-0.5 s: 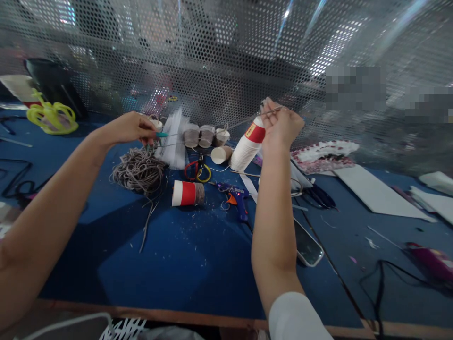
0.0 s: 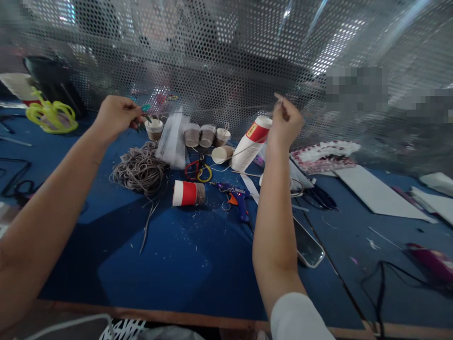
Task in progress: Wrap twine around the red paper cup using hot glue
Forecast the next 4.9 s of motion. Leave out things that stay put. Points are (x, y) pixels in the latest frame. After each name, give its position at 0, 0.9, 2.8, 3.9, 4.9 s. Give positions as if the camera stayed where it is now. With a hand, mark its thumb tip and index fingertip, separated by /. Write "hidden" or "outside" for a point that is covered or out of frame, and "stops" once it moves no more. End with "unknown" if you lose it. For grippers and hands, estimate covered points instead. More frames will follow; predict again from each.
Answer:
loose strand of grey twine: (223, 168) (204, 160) (206, 157) (202, 153) (222, 156)
left hand: (139, 112)/(143, 118) (181, 159)/(180, 164) (183, 167)/(185, 170) (167, 133)/(167, 139) (217, 148)/(217, 148)
right hand: (277, 104)/(274, 95) (217, 153)/(209, 146) unknown

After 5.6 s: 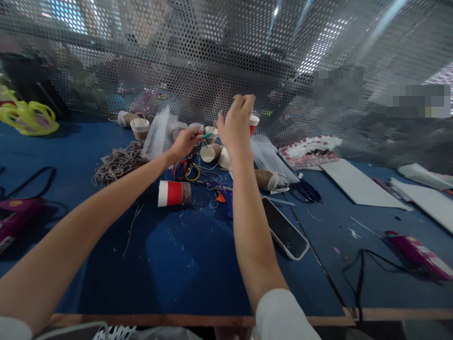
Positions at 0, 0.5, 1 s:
left hand: (203, 135)/(199, 141) (189, 140)/(182, 145) (178, 209)/(191, 181)
right hand: (222, 113)/(225, 102) (208, 149)/(220, 150) unknown

